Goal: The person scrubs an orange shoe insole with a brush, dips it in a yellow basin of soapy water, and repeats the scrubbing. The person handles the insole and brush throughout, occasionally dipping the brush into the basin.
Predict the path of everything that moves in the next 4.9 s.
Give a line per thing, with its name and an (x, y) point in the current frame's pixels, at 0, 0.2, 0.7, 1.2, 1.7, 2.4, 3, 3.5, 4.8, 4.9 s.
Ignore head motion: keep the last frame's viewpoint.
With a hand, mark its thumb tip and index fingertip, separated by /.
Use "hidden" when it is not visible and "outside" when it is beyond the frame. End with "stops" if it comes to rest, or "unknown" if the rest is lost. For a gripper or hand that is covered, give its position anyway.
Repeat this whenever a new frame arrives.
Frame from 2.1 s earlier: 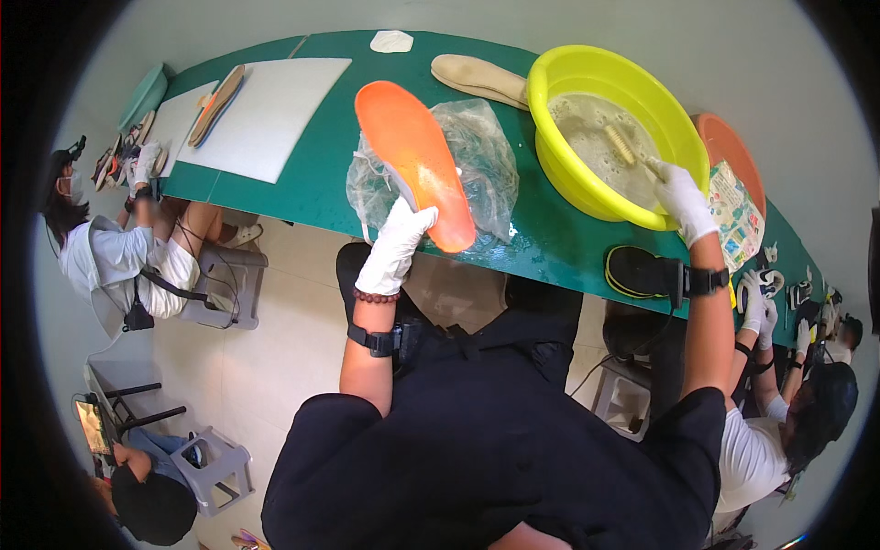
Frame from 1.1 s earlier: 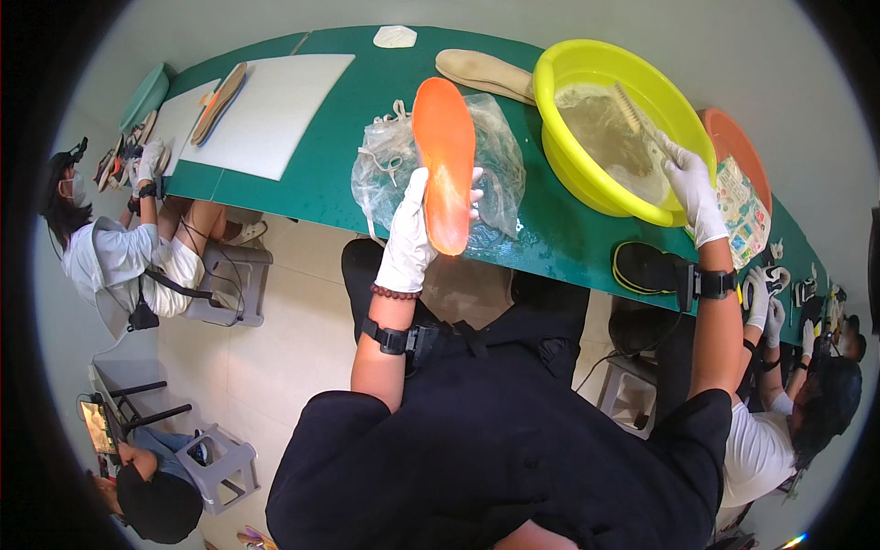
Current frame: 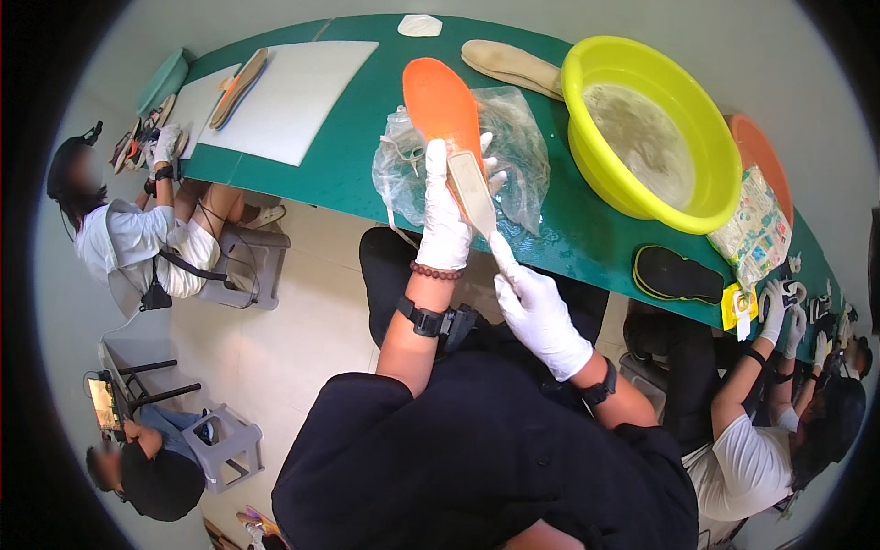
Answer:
orange insole with grey underside: (451, 135) (465, 136) (474, 142) (476, 139) (452, 144) (467, 142) (431, 139) (431, 133) (452, 168) (447, 167)
long-handled beige scrub brush: (484, 220) (496, 200) (493, 191) (497, 188) (483, 221) (489, 199) (478, 222) (477, 218) (505, 211) (492, 224)
left hand: (430, 145)/(467, 132) (460, 151)/(484, 144) (455, 166)/(497, 164) (460, 158)/(496, 158) (430, 158)/(471, 160) (446, 155)/(481, 157) (407, 151)/(453, 150) (420, 144)/(460, 150) (414, 133)/(452, 119) (408, 133)/(457, 125)
right hand: (507, 288)/(498, 246) (508, 247)/(507, 204) (506, 232)/(503, 195) (508, 239)/(506, 197) (500, 260)/(489, 220) (502, 236)/(492, 209) (496, 264)/(489, 230) (493, 262)/(487, 225) (514, 264)/(522, 212) (513, 272)/(513, 224)

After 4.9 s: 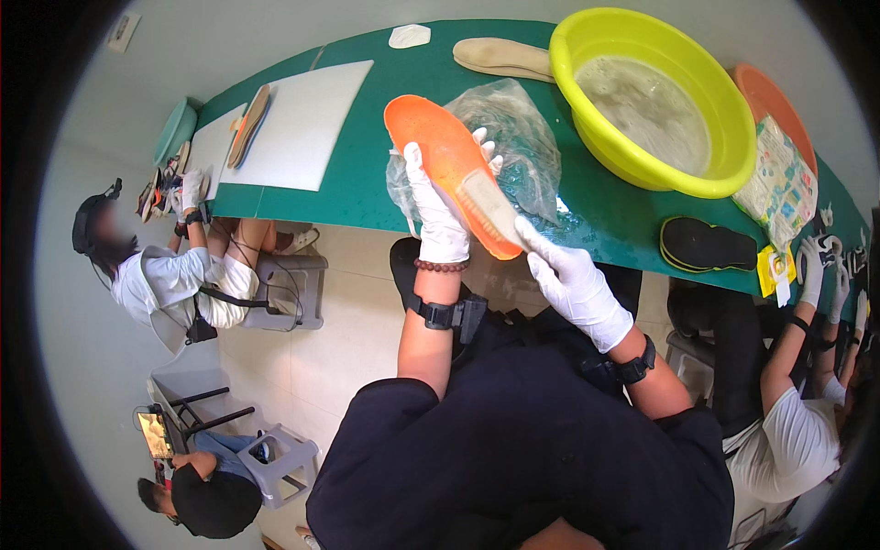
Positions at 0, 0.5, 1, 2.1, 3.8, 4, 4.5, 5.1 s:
orange insole with grey underside: (452, 170) (495, 194) (452, 176) (476, 184) (470, 189) (496, 156) (479, 191) (471, 190)
long-handled beige scrub brush: (506, 220) (499, 169) (487, 208) (546, 195) (482, 185) (459, 137) (461, 159) (475, 170)
left hand: (406, 145)/(456, 128) (457, 160)/(513, 161) (411, 157)/(467, 146) (406, 155)/(444, 131) (407, 124)/(440, 100) (421, 121)/(458, 99) (411, 122)/(450, 101) (426, 124)/(434, 106)
right hand: (534, 264)/(526, 216) (518, 217)/(508, 182) (512, 247)/(497, 214) (540, 246)/(559, 190) (501, 210)/(480, 171) (489, 191)/(473, 150) (482, 191)/(466, 159) (498, 206)/(481, 166)

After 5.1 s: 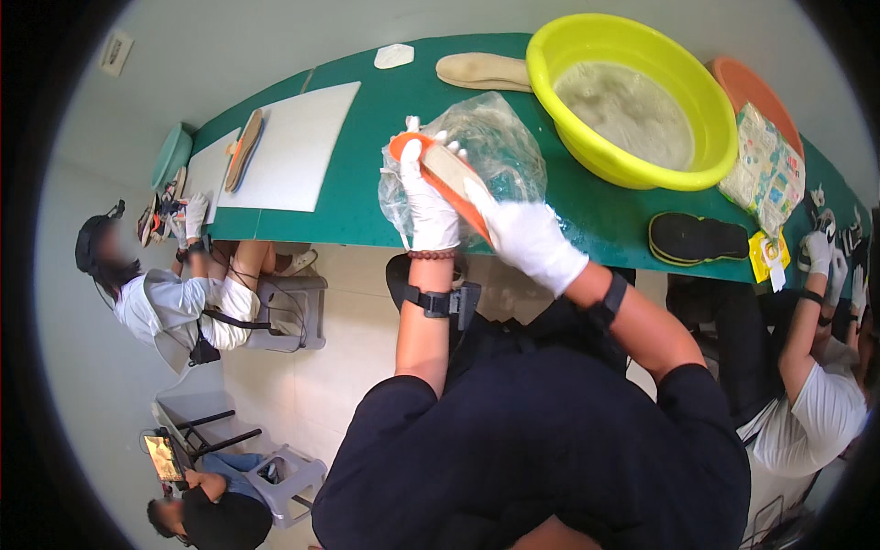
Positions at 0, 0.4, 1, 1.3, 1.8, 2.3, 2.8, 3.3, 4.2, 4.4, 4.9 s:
orange insole with grey underside: (461, 202) (468, 199) (467, 194) (445, 197) (464, 184) (453, 182) (454, 173) (463, 186) (443, 166) (442, 166) (418, 166)
long-handled beige scrub brush: (463, 183) (458, 161) (451, 156) (494, 194) (526, 191) (499, 207) (487, 220) (496, 201) (475, 215) (479, 204) (474, 223)
left hand: (413, 141)/(421, 123) (409, 144)/(424, 121) (413, 144)/(433, 124) (377, 155)/(394, 131) (422, 162)/(457, 142) (421, 187)/(468, 172) (419, 188)/(480, 170) (429, 189)/(485, 173) (414, 176)/(471, 169) (418, 176)/(472, 174) (397, 176)/(439, 167)
right hand: (488, 216)/(469, 178) (486, 203)/(468, 172) (477, 199)/(460, 165) (514, 229)/(498, 194) (521, 233)/(529, 186) (514, 251)/(510, 204) (506, 265)/(497, 223) (510, 248)/(505, 206) (497, 260)/(487, 217) (502, 247)/(493, 205) (495, 258)/(480, 222)

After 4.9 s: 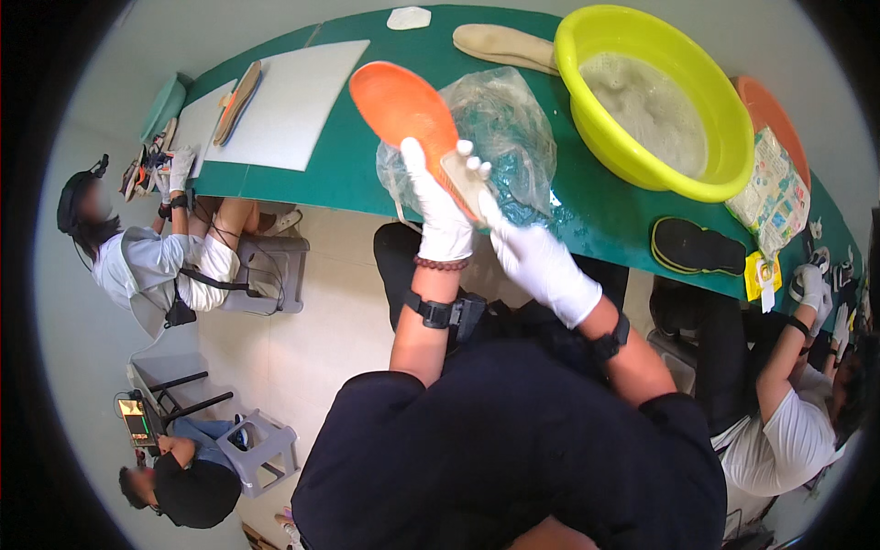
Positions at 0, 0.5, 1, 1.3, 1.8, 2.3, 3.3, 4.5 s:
orange insole with grey underside: (425, 133) (434, 129) (404, 120) (400, 120) (400, 116) (422, 117) (438, 180) (461, 186)
long-handled beige scrub brush: (477, 201) (476, 193) (483, 222) (479, 216) (475, 205) (466, 164) (485, 194) (455, 161)
left hand: (402, 142)/(447, 137) (413, 135)/(464, 144) (374, 127)/(430, 130) (372, 133)/(414, 105) (371, 130)/(432, 118) (411, 133)/(460, 127) (381, 116)/(416, 89) (383, 109)/(440, 90)
right hand: (495, 240)/(484, 200) (513, 242)/(516, 270) (518, 259)/(529, 294) (511, 251)/(524, 284) (514, 247)/(531, 283) (504, 215)/(511, 250) (510, 253)/(505, 267) (489, 194)/(511, 229)

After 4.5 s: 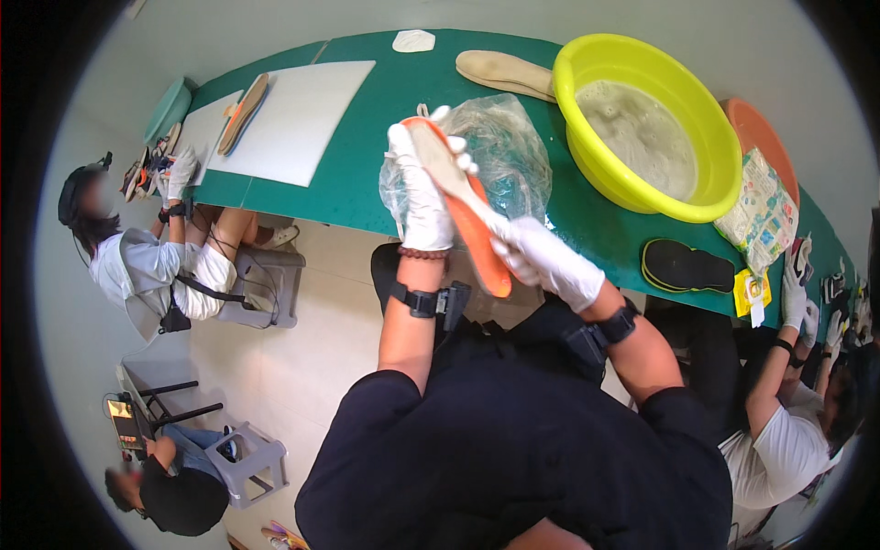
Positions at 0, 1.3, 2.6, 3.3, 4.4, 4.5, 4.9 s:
orange insole with grey underside: (462, 209) (472, 186) (455, 179) (435, 143) (483, 184) (484, 187) (493, 193)
long-handled beige scrub brush: (457, 184) (475, 178) (491, 193) (492, 225) (573, 200) (584, 207) (593, 226)
left hand: (391, 132)/(445, 115) (464, 128)/(462, 113) (409, 122)/(432, 96) (450, 139)/(464, 118) (471, 173)/(462, 141) (472, 175)/(468, 144) (480, 186)/(483, 155)
right hand: (488, 217)/(507, 251) (500, 225)/(509, 255) (501, 253)/(496, 272) (526, 252)/(521, 299) (561, 263)/(554, 259) (574, 271)/(566, 267) (586, 285)/(579, 281)

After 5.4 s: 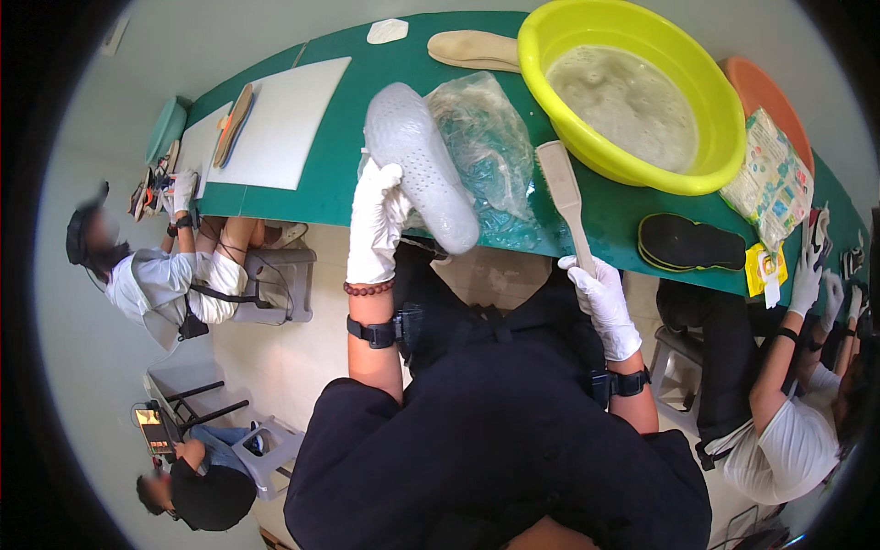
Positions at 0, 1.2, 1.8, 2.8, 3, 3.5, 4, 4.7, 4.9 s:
orange insole with grey underside: (421, 166) (624, 106) (624, 106) (624, 106) (624, 106) (649, 121) (590, 44) (546, 80) (544, 77)
long-handled beige scrub brush: (569, 209) (675, 129) (666, 116) (722, 154) (734, 136) (726, 173) (696, 186) (694, 200) (694, 202)
left hand: (399, 167)/(398, 133) (358, 260)/(368, 246) (358, 256)/(369, 241) (630, 60)/(626, 79) (641, 121)/(634, 113) (651, 117)/(640, 116) (579, 35)/(581, 29) (550, 80)/(551, 55) (546, 73)/(541, 50)
right hand: (572, 269)/(564, 264) (705, 149)/(700, 135) (686, 115)/(685, 119) (761, 183)/(755, 167) (766, 191)/(762, 174) (755, 246)/(749, 229) (730, 258)/(720, 238) (725, 273)/(715, 253) (724, 276)/(714, 256)

